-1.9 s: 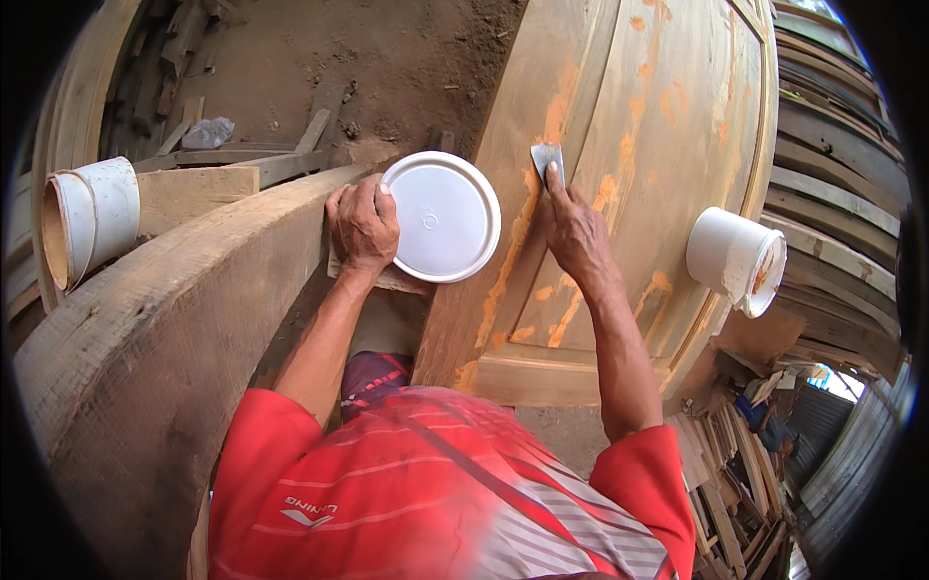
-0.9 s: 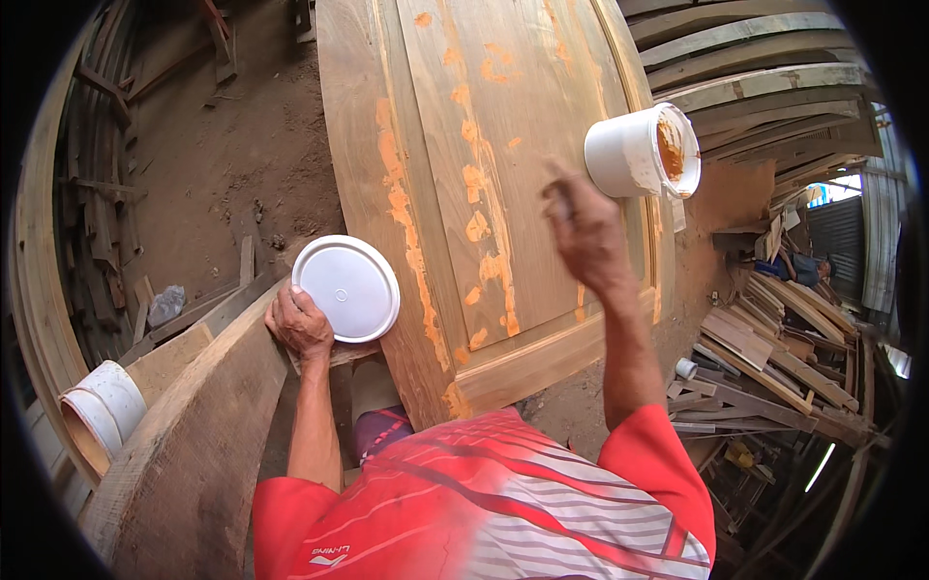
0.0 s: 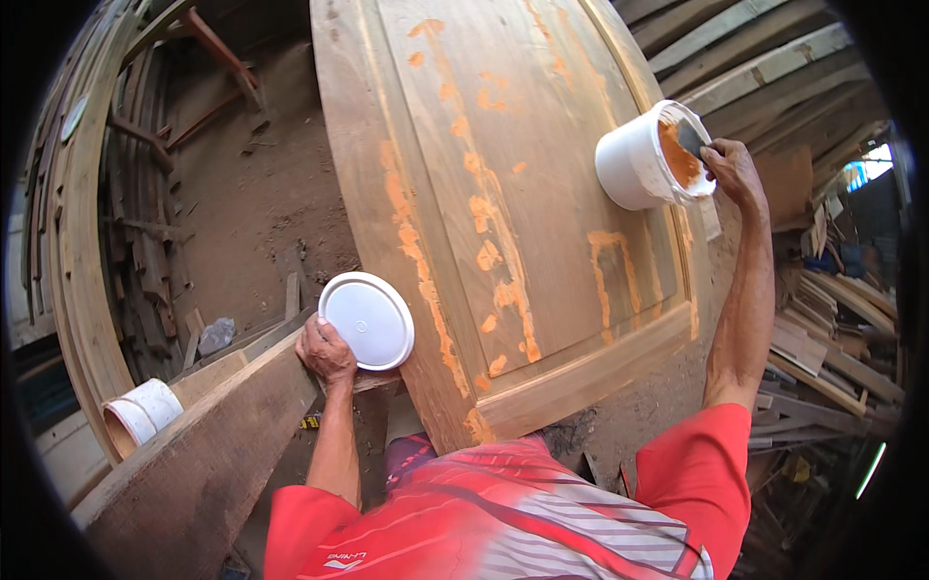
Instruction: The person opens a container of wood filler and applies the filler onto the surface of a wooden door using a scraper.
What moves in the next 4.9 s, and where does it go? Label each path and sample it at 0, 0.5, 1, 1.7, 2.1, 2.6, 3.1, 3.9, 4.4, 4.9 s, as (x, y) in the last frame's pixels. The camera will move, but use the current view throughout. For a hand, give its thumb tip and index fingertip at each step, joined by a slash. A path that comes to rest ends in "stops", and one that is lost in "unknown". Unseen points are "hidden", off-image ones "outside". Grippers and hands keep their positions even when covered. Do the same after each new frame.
round white plastic lid: (366, 320) (376, 314) (382, 323) stops
metal scraper with dark handle: (694, 142) (721, 165) (710, 232) (414, 86) (398, 88) (390, 78) (401, 154) (387, 130) (380, 161) (384, 124)
left hand: (324, 319)/(322, 314) (331, 311)/(329, 305) (338, 315)/(334, 315) (345, 314)/(341, 317) stops
right hand: (706, 152)/(706, 165) (728, 181)/(732, 182) (709, 243)/(702, 253) (427, 97)/(421, 90) (417, 92)/(406, 83) (408, 72)/(401, 73) (423, 146)/(425, 151) (401, 140)/(397, 131) (394, 160)/(387, 153) (403, 128)/(395, 123)

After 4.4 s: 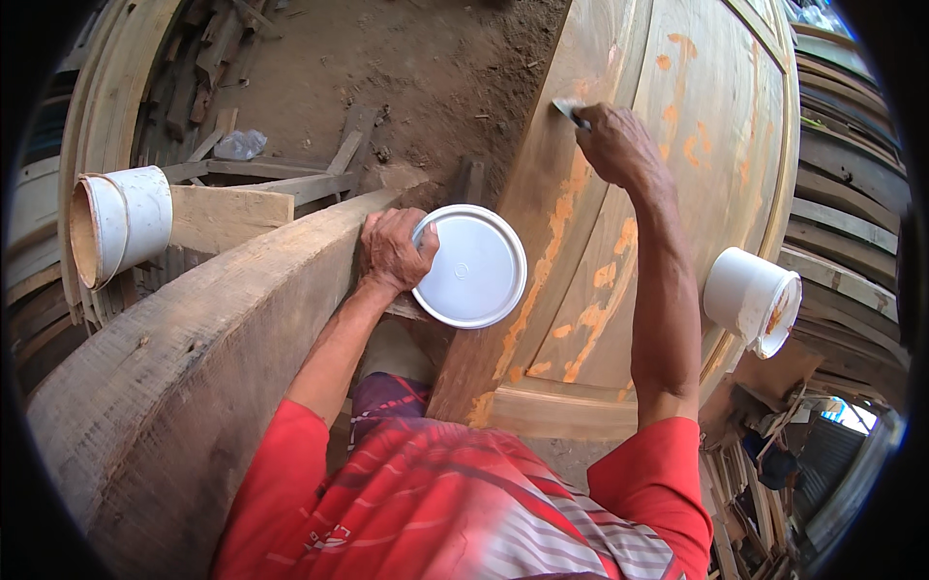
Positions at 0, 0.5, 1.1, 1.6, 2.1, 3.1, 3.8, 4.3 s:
metal scraper with dark handle: (573, 113) (602, 86) (629, 154) (634, 97) (642, 57) (632, 20) (618, 38) (609, 128)
right hand: (591, 126)/(583, 111) (620, 107)/(609, 93) (637, 179)/(634, 150) (640, 120)/(636, 101) (647, 73)/(644, 56) (642, 35)/(636, 34) (624, 47)/(630, 55) (620, 152)/(619, 144)

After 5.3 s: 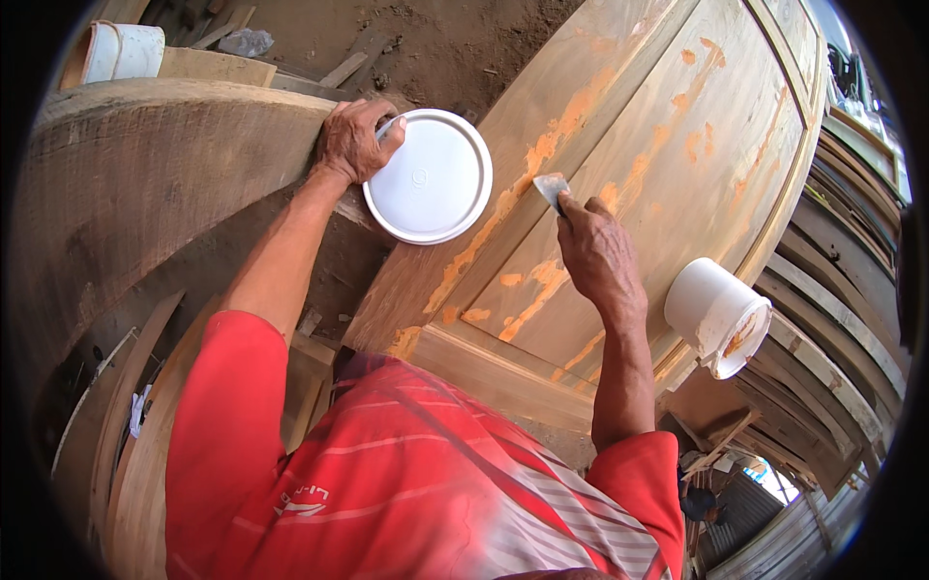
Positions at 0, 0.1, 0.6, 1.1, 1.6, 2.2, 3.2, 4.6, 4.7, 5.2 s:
round white plastic lid: (427, 175) (428, 177) (428, 147) (383, 177) (311, 332) (381, 371) (465, 388) (605, 409) (609, 399) (722, 303)
metal scraper with dark handle: (555, 193) (578, 194) (576, 358) (511, 418) (482, 438) (519, 455) (590, 448) (713, 391) (719, 385) (746, 350)
left hand: (403, 125)/(387, 120) (403, 123)/(390, 118) (404, 102)/(390, 97) (308, 142)/(321, 135) (270, 313)/(288, 297) (354, 360)/(347, 339) (454, 384)/(446, 374) (596, 414)/(591, 405) (603, 401)/(597, 394) (713, 315)/(709, 302)
right hand: (572, 220)/(568, 200) (588, 226)/(587, 203) (573, 379)/(583, 353) (503, 434)/(514, 414) (479, 447)/(489, 430) (512, 466)/(522, 453) (584, 459)/(590, 447) (711, 400)/(714, 388) (717, 393)/(719, 382) (745, 358)/(743, 349)

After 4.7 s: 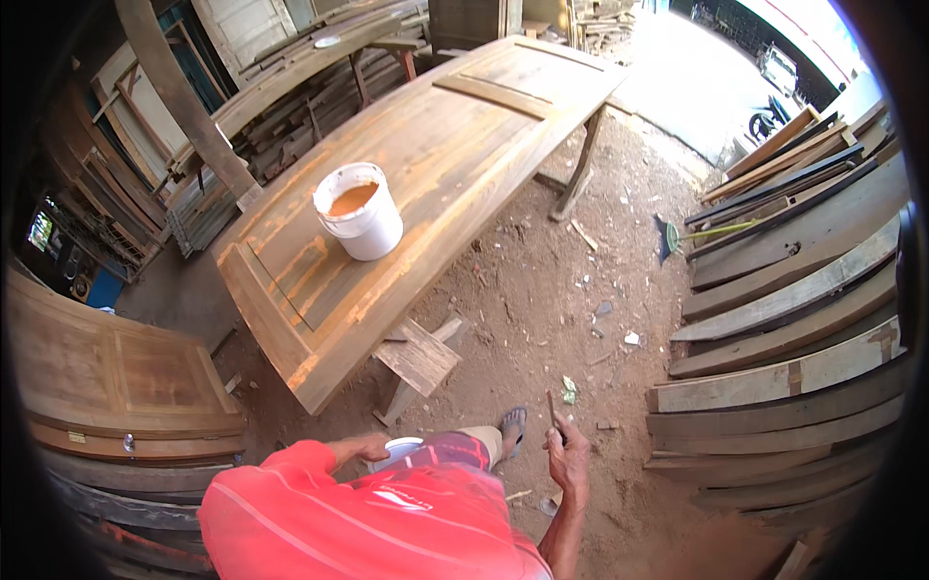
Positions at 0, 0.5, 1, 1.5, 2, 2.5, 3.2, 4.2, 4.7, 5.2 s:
round white plastic lid: (395, 452) (540, 317) (507, 234) (460, 216) (462, 187) stops
metal scraper with dark handle: (553, 415) (638, 382) (642, 254) (565, 150) (547, 130) (528, 102) (511, 91) (577, 124) (581, 170) (614, 199)
left hand: (388, 455)/(390, 453) (519, 328)/(515, 320) (479, 254)/(463, 240) (432, 232)/(415, 227) (420, 155)/(404, 148) (383, 156)/(364, 160) (384, 156)/(367, 158) (372, 156)/(346, 166) (413, 162)/(375, 160) (412, 164)/(373, 160)
right hand: (552, 429)/(555, 411) (638, 392)/(634, 385) (646, 259)/(642, 267) (577, 152)/(574, 159) (554, 131)/(554, 139) (531, 101)/(538, 110) (511, 90)/(513, 99) (580, 129)/(574, 121) (595, 180)/(587, 172) (615, 203)/(614, 201)

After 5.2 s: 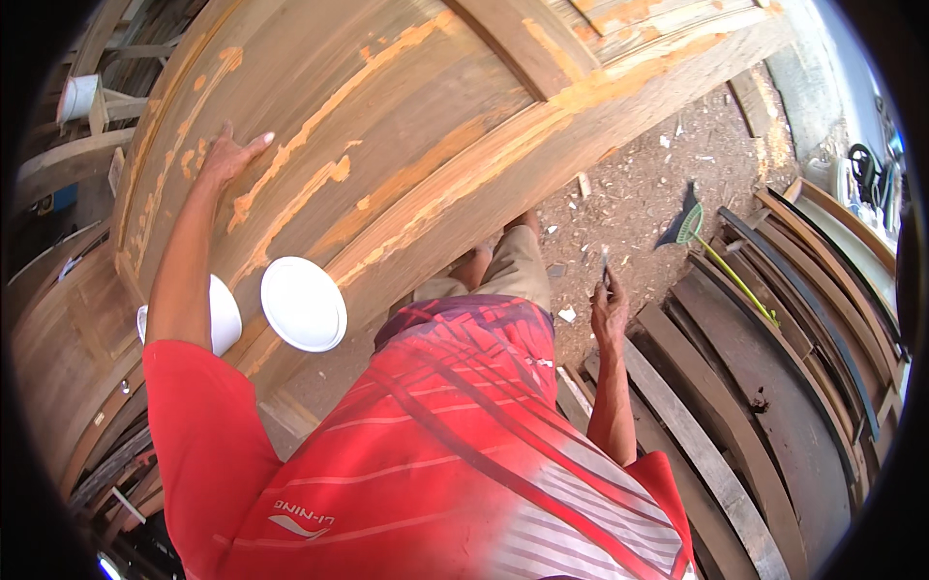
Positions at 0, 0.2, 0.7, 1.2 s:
metal scraper with dark handle: (605, 270) (617, 267) (638, 146) (588, 170)
right hand: (599, 286)/(606, 269) (607, 282)/(616, 262) (652, 164)/(654, 165) (616, 185)/(614, 197)

